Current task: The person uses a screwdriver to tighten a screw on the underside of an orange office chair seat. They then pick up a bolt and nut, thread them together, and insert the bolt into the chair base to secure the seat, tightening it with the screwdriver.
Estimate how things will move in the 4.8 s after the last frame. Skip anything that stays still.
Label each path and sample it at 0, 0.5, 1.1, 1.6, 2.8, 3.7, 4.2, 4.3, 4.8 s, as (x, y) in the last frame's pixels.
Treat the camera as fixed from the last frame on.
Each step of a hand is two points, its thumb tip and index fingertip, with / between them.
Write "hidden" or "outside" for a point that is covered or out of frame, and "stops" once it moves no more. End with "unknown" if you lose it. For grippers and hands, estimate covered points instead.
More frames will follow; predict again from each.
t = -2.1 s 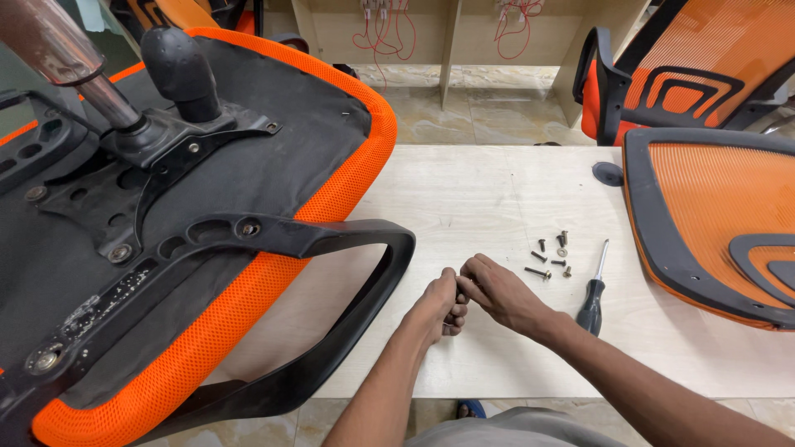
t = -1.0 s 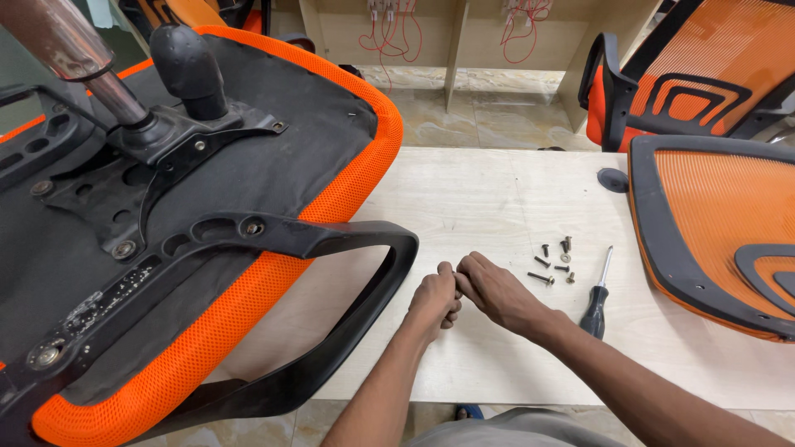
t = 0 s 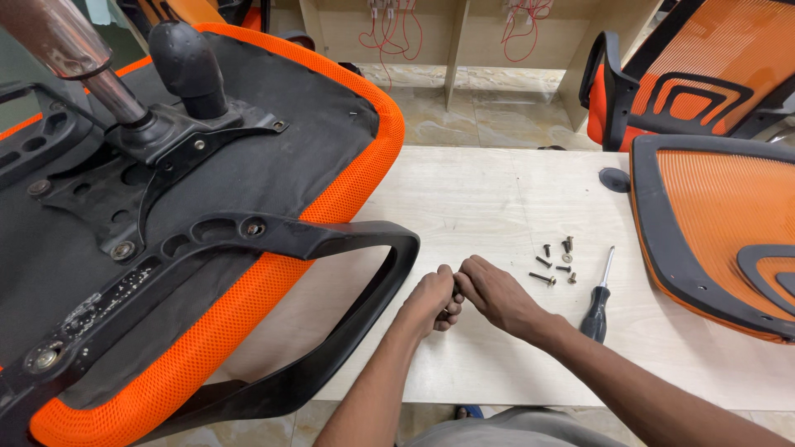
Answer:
round black plastic spacer with bolt: (457, 287) (470, 293) (462, 270) (453, 285) (439, 252) (313, 137) (273, 110) (268, 112) (263, 118)
left hand: (445, 261)/(460, 295) (463, 262)/(453, 286) (471, 255)/(455, 268) (437, 265)/(454, 296) (458, 248)/(460, 249) (296, 146)/(297, 131) (244, 117)/(239, 105) (247, 112)/(240, 95) (252, 123)/(243, 117)
right hand: (459, 273)/(469, 284) (463, 258)/(461, 289) (468, 256)/(465, 284) (452, 278)/(464, 284) (475, 242)/(467, 249) (329, 131)/(334, 144) (278, 101)/(286, 115) (275, 101)/(284, 116) (268, 119)/(273, 111)

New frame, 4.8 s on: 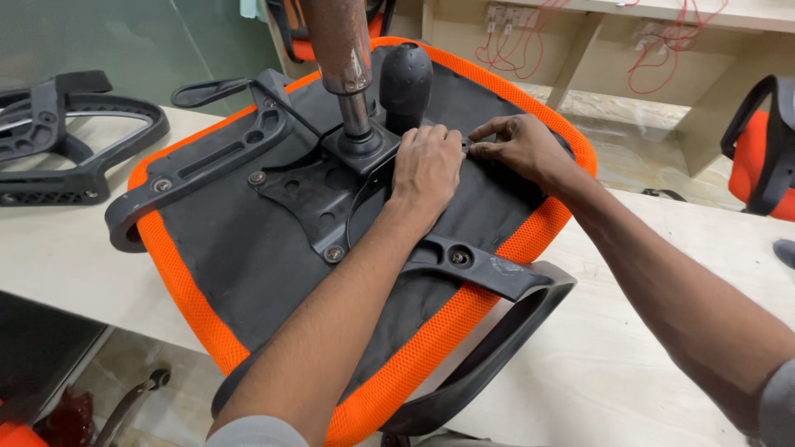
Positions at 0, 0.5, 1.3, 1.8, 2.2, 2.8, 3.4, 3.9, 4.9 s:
left hand: (463, 153)/(455, 145) (456, 161)/(456, 147) (476, 152)/(459, 144) (472, 148)/(457, 146) (470, 151)/(458, 142) (469, 149)/(455, 141) (467, 153)/(457, 140) (471, 158)/(454, 117) (467, 158)/(450, 97)
right hand: (475, 150)/(475, 141) (470, 152)/(473, 141) (487, 136)/(476, 133) (510, 120)/(504, 121) (485, 111)/(485, 131) (494, 110)/(487, 119) (472, 137)/(469, 130) stops

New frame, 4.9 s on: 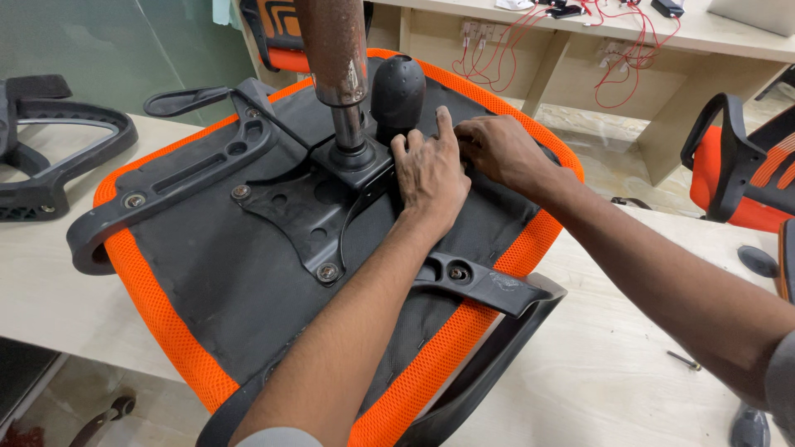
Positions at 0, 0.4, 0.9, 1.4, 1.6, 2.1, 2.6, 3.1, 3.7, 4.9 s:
round black plastic spacer with bolt: hidden hidden hidden hidden hidden hidden (481, 123) (463, 133) (460, 132) (453, 126)
left hand: (457, 168)/(439, 107) (454, 169)/(435, 104) (457, 168)/(433, 101) (452, 169)/(432, 102) (454, 171)/(432, 101) (456, 170)/(431, 102) (453, 142)/(438, 89) (477, 143)/(459, 110) (470, 144)/(461, 119) (466, 135)/(453, 111)
right hand: (463, 152)/(458, 141) (457, 154)/(464, 140) (458, 149)/(453, 141) (452, 153)/(452, 143) (452, 150)/(458, 147) (452, 150)/(459, 147) (485, 110)/(479, 117) (473, 117)/(466, 124) (472, 115)/(464, 143) (476, 122)/(467, 132)

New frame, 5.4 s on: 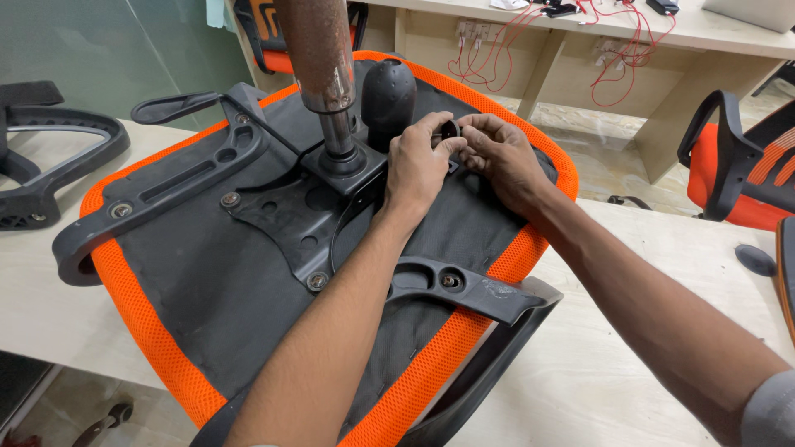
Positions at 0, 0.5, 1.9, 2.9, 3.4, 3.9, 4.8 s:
left hand: (461, 138)/(448, 113) (460, 143)/(448, 117) (448, 167)/(434, 159) (445, 161)/(435, 159) (444, 161)/(434, 158) (444, 161)/(431, 150) (450, 164)/(435, 154)
right hand: (470, 126)/(461, 132) (466, 131)/(458, 130) (455, 157)/(447, 146) (448, 155)/(458, 153) (446, 155)/(451, 152) stops

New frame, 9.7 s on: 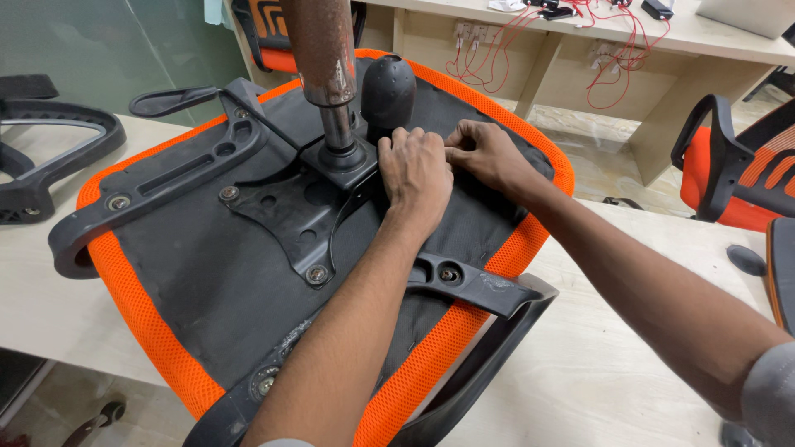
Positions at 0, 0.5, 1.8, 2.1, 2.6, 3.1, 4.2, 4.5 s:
left hand: (444, 160)/(432, 153) (432, 117)/(432, 112) stops
right hand: (446, 154)/(452, 155) (467, 129)/(460, 132) (446, 158)/(453, 148) (445, 157)/(453, 149) (443, 156)/(453, 144) (445, 162)/(451, 153) (441, 157)/(455, 156) (442, 159)/(448, 157)

